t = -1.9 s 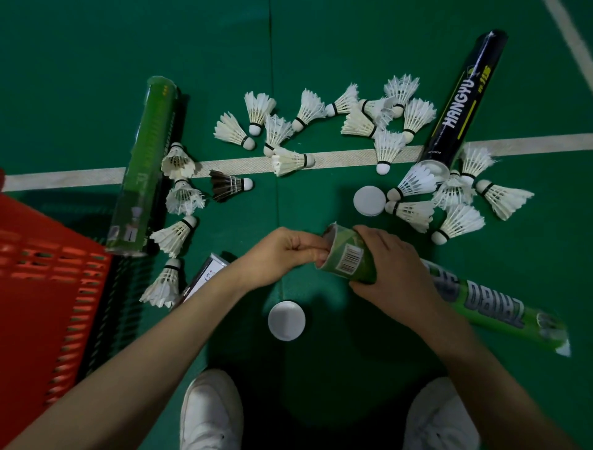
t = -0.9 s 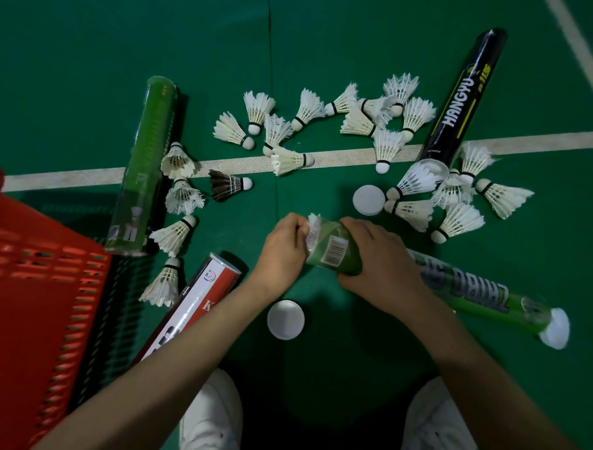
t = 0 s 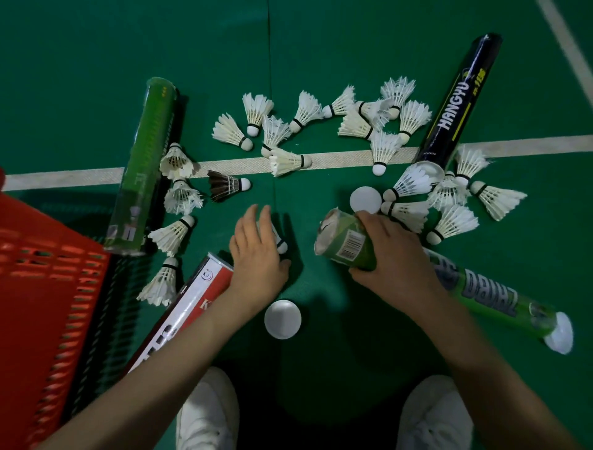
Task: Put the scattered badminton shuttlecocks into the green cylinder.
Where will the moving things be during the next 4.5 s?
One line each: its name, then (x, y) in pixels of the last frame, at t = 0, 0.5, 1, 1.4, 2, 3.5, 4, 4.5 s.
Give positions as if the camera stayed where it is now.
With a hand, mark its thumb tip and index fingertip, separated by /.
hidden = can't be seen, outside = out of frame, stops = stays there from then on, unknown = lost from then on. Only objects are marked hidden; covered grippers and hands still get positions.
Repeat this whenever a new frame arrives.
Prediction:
green Zhibo Sport shuttlecock tube: (440, 278) (322, 185) (304, 239) (284, 272) (254, 278) (279, 292) (297, 260) (323, 191)
white plastic shuttlecock: (276, 241) (270, 225) stops
white tube lid: (365, 200) (365, 200) (365, 200) (365, 200) (343, 222) (366, 175) hidden hidden
cream feather shuttlecock: hidden hidden (354, 376) (262, 418) hidden hidden (269, 400) hidden
left hand: (288, 255)/(262, 204) (357, 237)/(359, 213) (291, 168)/(301, 177) (302, 186)/(315, 207) (290, 194)/(299, 215) (333, 228)/(327, 241) (317, 172)/(322, 202) (309, 197)/(288, 170)
right hand: (348, 265)/(356, 205) (298, 211)/(334, 131) (376, 232)/(375, 219) (358, 238)/(362, 208) (338, 234)/(342, 201) (355, 176)/(354, 185) (310, 231)/(316, 223) (341, 249)/(357, 197)

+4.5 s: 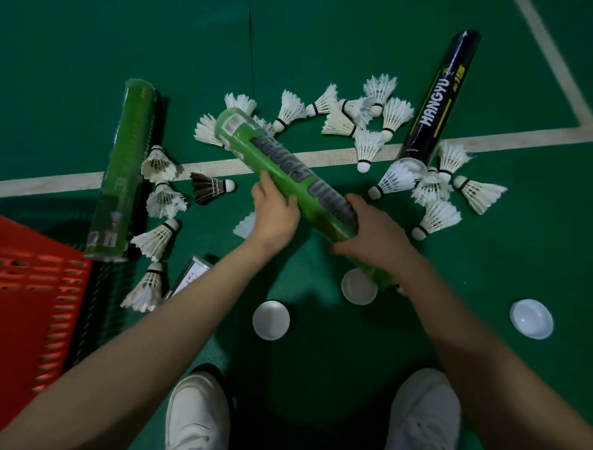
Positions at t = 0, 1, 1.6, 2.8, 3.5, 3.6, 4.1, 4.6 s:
green Zhibo Sport shuttlecock tube: (306, 190) (281, 261) (236, 291) (234, 297) (254, 289) (259, 287) (260, 284) (254, 290)
left hand: (292, 197)/(270, 170) (306, 276)/(292, 217) (282, 297)/(261, 236) (264, 310)/(244, 260) (286, 299)/(268, 234) (287, 302)/(271, 241) (287, 304)/(276, 237) (289, 304)/(269, 236)
right hand: (326, 248)/(341, 196) (404, 192)/(402, 184) (341, 185)/(336, 177) (372, 191)/(372, 190) (359, 209)/(348, 199) (355, 224)/(346, 207) (356, 214)/(355, 207) (369, 191)/(346, 200)

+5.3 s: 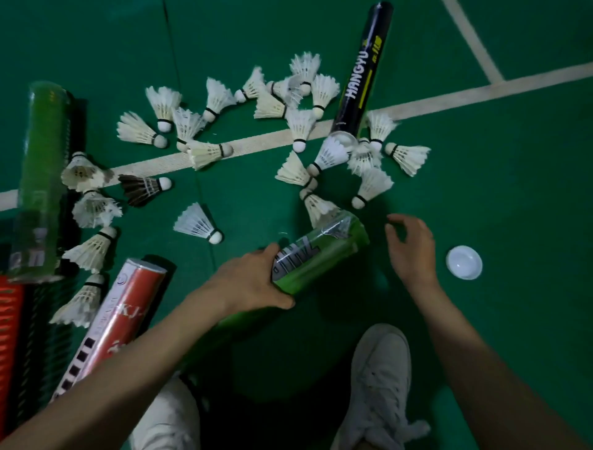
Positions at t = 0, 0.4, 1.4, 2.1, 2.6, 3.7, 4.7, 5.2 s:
green Zhibo Sport shuttlecock tube: (273, 278) (314, 282) (176, 279) (129, 292) (142, 284) (216, 243) (426, 253) (466, 264)
white plastic tube cap: (464, 263) (471, 262) (252, 170) (192, 174) (218, 169) hidden hidden hidden
left hand: (296, 302)/(283, 256) (324, 309)/(314, 257) (231, 286)/(200, 234) (195, 292)/(169, 246) (199, 282)/(176, 241) (267, 240)/(236, 176) (331, 268)/(324, 229) (327, 261)/(328, 231)
right hand: (389, 226)/(388, 218) (429, 263)/(452, 243) (255, 179)/(255, 172) (207, 179)/(210, 185) (228, 173)/(217, 153) (246, 173)/(257, 175) (397, 217)/(437, 185) (445, 242)/(475, 206)

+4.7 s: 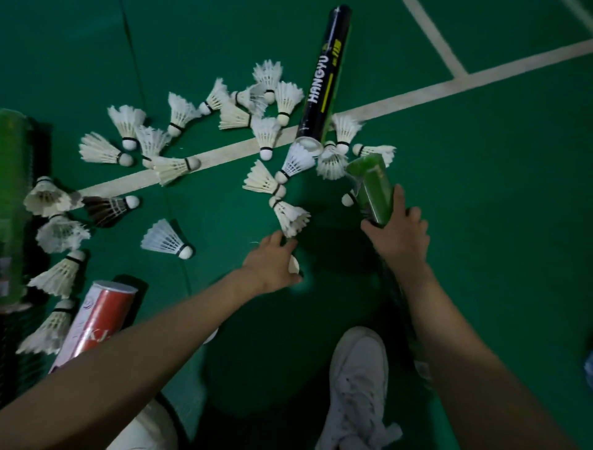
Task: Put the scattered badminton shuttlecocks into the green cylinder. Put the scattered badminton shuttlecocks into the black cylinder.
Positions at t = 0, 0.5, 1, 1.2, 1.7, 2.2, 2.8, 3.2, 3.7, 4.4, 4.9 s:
green Zhibo Sport shuttlecock tube: (389, 255) (425, 262) (424, 227) stops
black Hangyu shuttlecock tube: (324, 79) (324, 79) (324, 79) (324, 79) (322, 73) (301, 72) (197, 133) (196, 195) (255, 223) (345, 259) (328, 261)
white plastic shuttlecock: (166, 239) (166, 239) (166, 239) (166, 239) (166, 239) (166, 239) (166, 239) (166, 239) (166, 239) (167, 235) (155, 208)
left hand: (302, 276)/(295, 236) (299, 269)/(299, 238) (305, 246)/(297, 221) (285, 222)/(279, 193) (259, 206)/(257, 167) (249, 198)/(234, 168) (194, 143)/(200, 152) (208, 195)/(212, 193) (161, 190)/(186, 197) (169, 229)/(145, 214) (138, 214)/(143, 211)
right hand: (364, 219)/(401, 184) (415, 240)/(442, 202) (365, 204)/(377, 185) (319, 176)/(324, 160) (297, 125)/(327, 135) (282, 115)/(316, 126) (258, 198)/(257, 187) (242, 244)/(250, 192) (270, 259)/(263, 196) (276, 271)/(265, 201) (259, 279)/(254, 206)

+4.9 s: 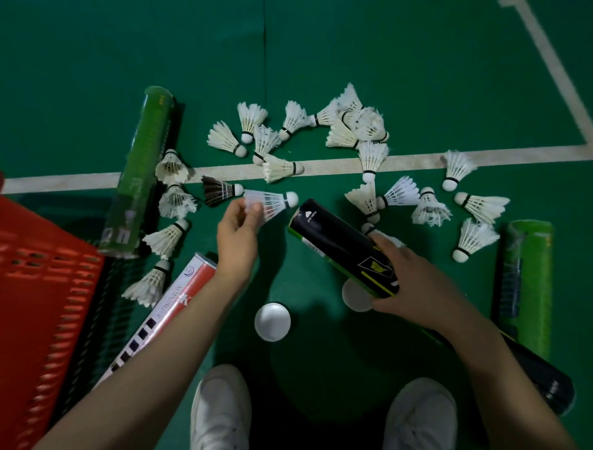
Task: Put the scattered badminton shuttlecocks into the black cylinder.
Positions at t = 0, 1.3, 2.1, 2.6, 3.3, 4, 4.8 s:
black Hangyu shuttlecock tube: (422, 302) (388, 262) (375, 251) (377, 262) (367, 228) (377, 259) (440, 293)
white feather shuttlecock: (265, 143) (265, 143) (265, 143) (265, 143) (268, 136) (292, 173) hidden
left hand: (261, 206)/(268, 205) (285, 196)/(281, 169) (287, 167)/(298, 164) (284, 159)/(294, 165) (252, 153)/(265, 136) (289, 170)/(292, 170) (353, 155)/(365, 176)
right hand: (361, 301)/(367, 228) (359, 270)/(376, 203) (350, 268)/(361, 198) (351, 273)/(363, 205) (341, 238)/(353, 178) (353, 275)/(364, 202) (400, 301)/(411, 227)

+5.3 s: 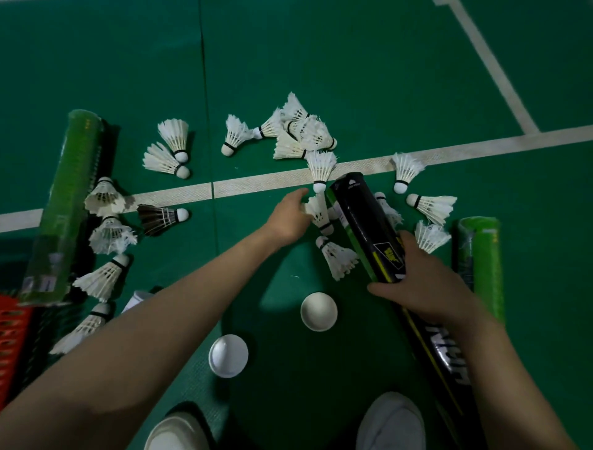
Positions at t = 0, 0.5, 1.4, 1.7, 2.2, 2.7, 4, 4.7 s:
black Hangyu shuttlecock tube: (408, 302) (373, 308) (311, 316) (308, 311) (304, 303) (316, 310) (204, 329) (210, 341)
white tube lid: (228, 356) (228, 356) (228, 356) (228, 356) (228, 356) (228, 356) hidden (254, 244)
cream feather shuttlecock: (319, 212) (254, 179) (236, 182) (241, 177) hidden hidden hidden hidden
worn white feather shuttlecock: (337, 257) (337, 257) (337, 257) (337, 257) (337, 257) (337, 257) (330, 258) (315, 246)
left hand: (309, 214)/(304, 189) (232, 181)/(238, 172) (235, 181)/(234, 170) (227, 170)/(236, 177) (214, 194)/(210, 186) (229, 342)/(221, 326) (261, 255)/(245, 248) (268, 320)/(243, 289)
right hand: (363, 288)/(389, 231) (326, 299)/(344, 239) (266, 320)/(287, 242) (265, 318)/(290, 236) (263, 294)/(286, 232) (271, 299)/(297, 244) (329, 252)/(342, 235) (326, 240)/(322, 212)

